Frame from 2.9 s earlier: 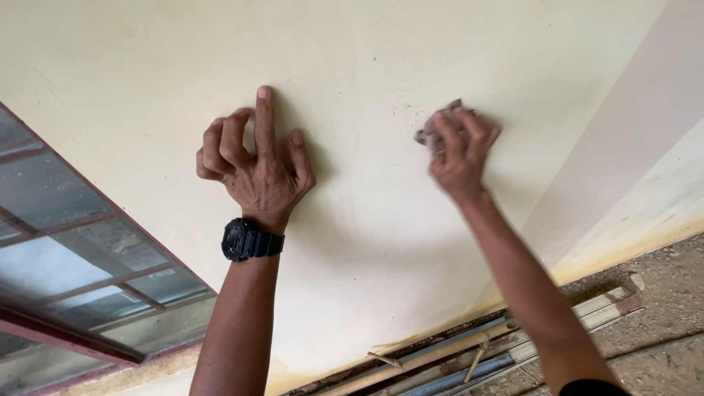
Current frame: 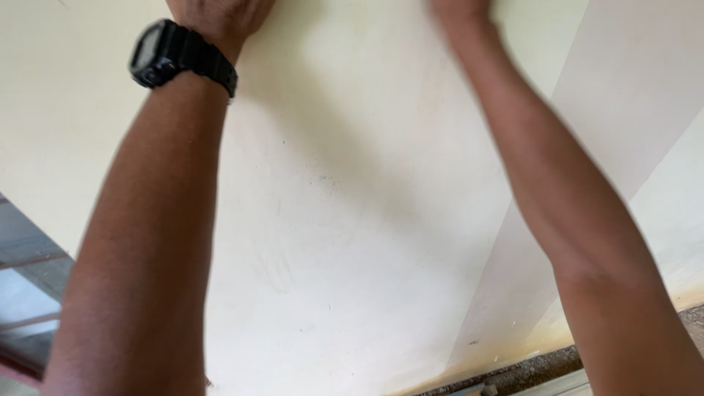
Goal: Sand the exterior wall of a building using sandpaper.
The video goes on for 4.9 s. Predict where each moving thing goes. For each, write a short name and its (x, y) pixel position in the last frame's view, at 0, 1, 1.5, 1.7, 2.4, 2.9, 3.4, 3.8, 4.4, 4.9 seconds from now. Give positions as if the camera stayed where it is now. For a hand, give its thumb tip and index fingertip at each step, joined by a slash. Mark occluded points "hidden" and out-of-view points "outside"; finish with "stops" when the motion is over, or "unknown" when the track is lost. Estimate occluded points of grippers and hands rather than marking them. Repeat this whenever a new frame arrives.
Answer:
crumpled pinkish-brown sandpaper: hidden hidden hidden (433, 82) (538, 109) (511, 144) (529, 158) (446, 197) (502, 186) (538, 197)

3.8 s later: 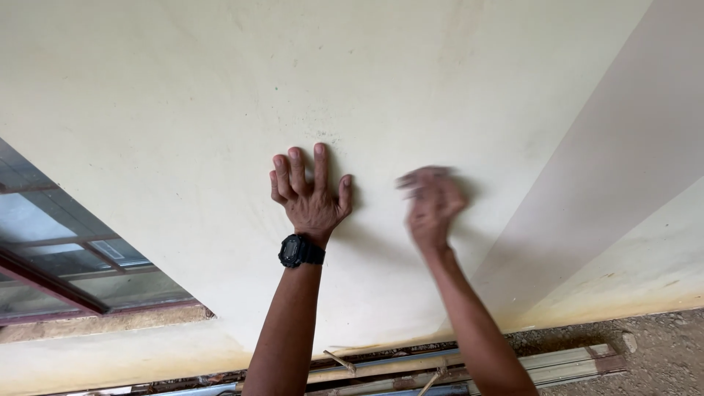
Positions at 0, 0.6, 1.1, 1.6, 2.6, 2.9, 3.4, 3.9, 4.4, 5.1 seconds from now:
crumpled pinkish-brown sandpaper: (429, 185) (487, 183) (526, 198) (487, 209) (440, 225) (369, 232) (398, 230) (421, 233) (330, 238) (465, 227)
left hand: (347, 173)/(318, 145) (349, 175)/(324, 147) (347, 176)/(320, 149) (314, 198)/(298, 173) (292, 219)/(272, 199) (293, 221)/(274, 201) (295, 230)/(280, 208) (298, 231)/(284, 210) (297, 232)/(286, 212) (294, 234)/(290, 214)
right hand: (415, 192)/(430, 175) (462, 182)/(487, 170) (510, 198)/(531, 191) (465, 207)/(483, 201) (420, 221)/(434, 212) (376, 232)/(386, 219) (401, 231)/(419, 218) (413, 233)/(431, 224) (328, 245)/(335, 226) (459, 231)/(472, 223)

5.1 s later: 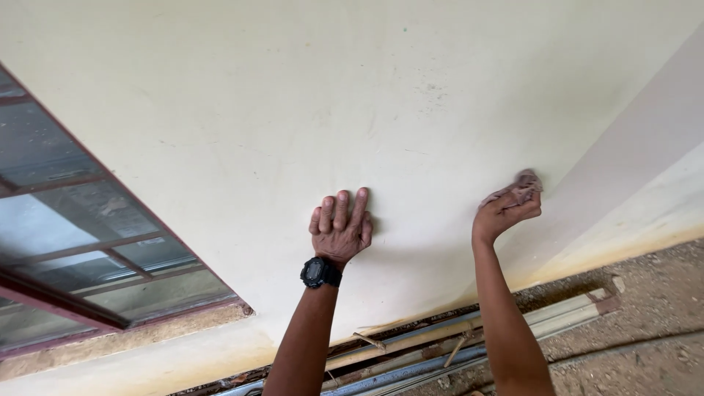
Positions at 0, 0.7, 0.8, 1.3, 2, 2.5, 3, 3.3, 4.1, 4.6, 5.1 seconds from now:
crumpled pinkish-brown sandpaper: (518, 189) (443, 210) (400, 226) (384, 225) (416, 185) (410, 179) (395, 199) (292, 212) (380, 129) (406, 102) (362, 55)
left hand: (365, 212)/(366, 190) (365, 212)/(364, 190) (364, 212)/(363, 191) (340, 226)/(324, 209) (323, 228)/(311, 210) (262, 212)/(235, 191) (262, 212)/(237, 190) (266, 218)/(235, 196) (243, 149)/(217, 114) (248, 149)/(221, 116) (251, 150)/(222, 117)
right hand: (513, 194)/(525, 184) (440, 212)/(457, 201) (405, 232)/(412, 218) (381, 228)/(391, 215) (398, 190)/(414, 176) (386, 190)/(408, 175) (375, 205)/(391, 188) (298, 215)/(294, 201) (365, 145)/(374, 117) (389, 114)/(402, 85) (345, 71)/(356, 38)

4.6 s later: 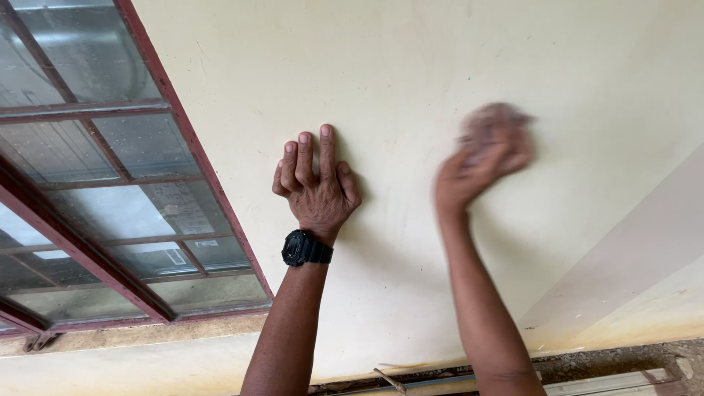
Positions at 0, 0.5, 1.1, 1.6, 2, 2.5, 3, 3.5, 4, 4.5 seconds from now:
crumpled pinkish-brown sandpaper: (493, 132) (459, 88) (448, 125) (575, 61) outside outside (624, 173) (651, 213) (616, 232) (630, 233)
left hand: (339, 161)/(325, 130) (341, 163)/(326, 132) (344, 159)/(327, 129) (437, 70)/(449, 15) (473, 58)/outside (585, 74)/(626, 20) (558, 82)/(594, 35) (530, 205)/(516, 185) stops
right hand: (473, 141)/(492, 117) (439, 100)/(458, 73) (465, 131)/(463, 103) (555, 72)/(590, 37) (681, 78)/outside (689, 115)/outside (606, 178)/(606, 175) (620, 218)/(641, 200) (584, 234)/(604, 222) (604, 235)/(630, 223)

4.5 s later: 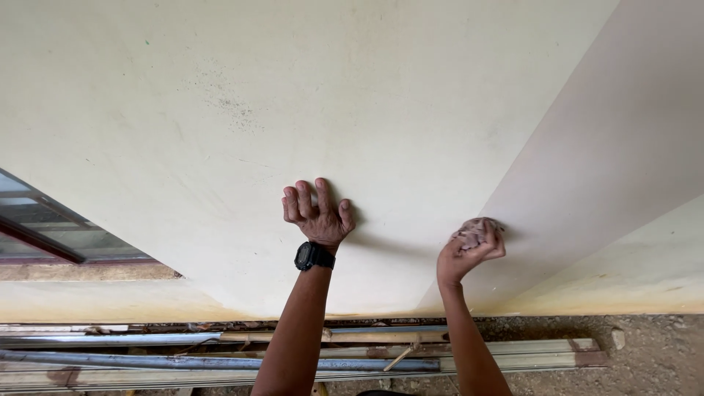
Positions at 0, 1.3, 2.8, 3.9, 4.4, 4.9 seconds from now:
crumpled pinkish-brown sandpaper: (477, 233) (349, 229) (306, 233) (311, 221) (287, 214) (267, 216)
left hand: (344, 198)/(318, 176) (336, 253)/(343, 242) (347, 221)/(325, 211) (337, 215)/(314, 210) (297, 210)/(260, 208) (290, 205)/(278, 201)
right hand: (457, 231)/(476, 223) (352, 240)/(355, 220) (444, 242)/(451, 231) (400, 243)/(400, 229) (339, 225)/(334, 211) (312, 217)/(311, 196)

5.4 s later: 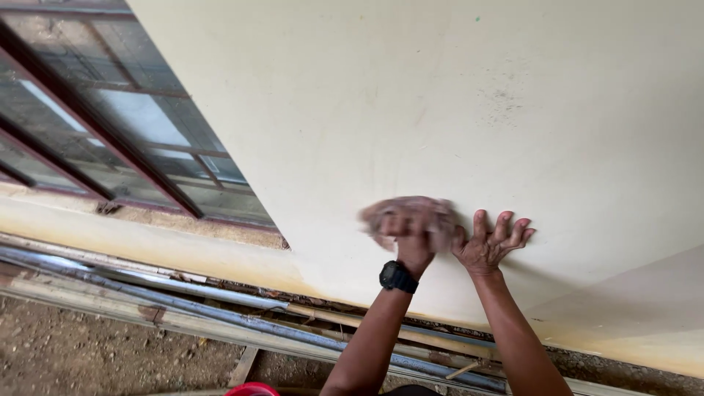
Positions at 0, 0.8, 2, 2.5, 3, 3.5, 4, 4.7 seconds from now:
crumpled pinkish-brown sandpaper: (409, 219) (305, 204) (283, 207) (251, 207) (262, 198) (314, 182) (270, 168) (297, 187)
left hand: (418, 210)/(401, 202) (370, 190)/(362, 182) (299, 195)/(287, 194) (267, 198)/(240, 199) (289, 183)/(265, 180) (350, 187)/(334, 170) (302, 159)/(269, 155) (330, 175)/(304, 165)
right hand: (458, 227)/(482, 209) (445, 221)/(459, 200) (391, 214)/(415, 191) stops

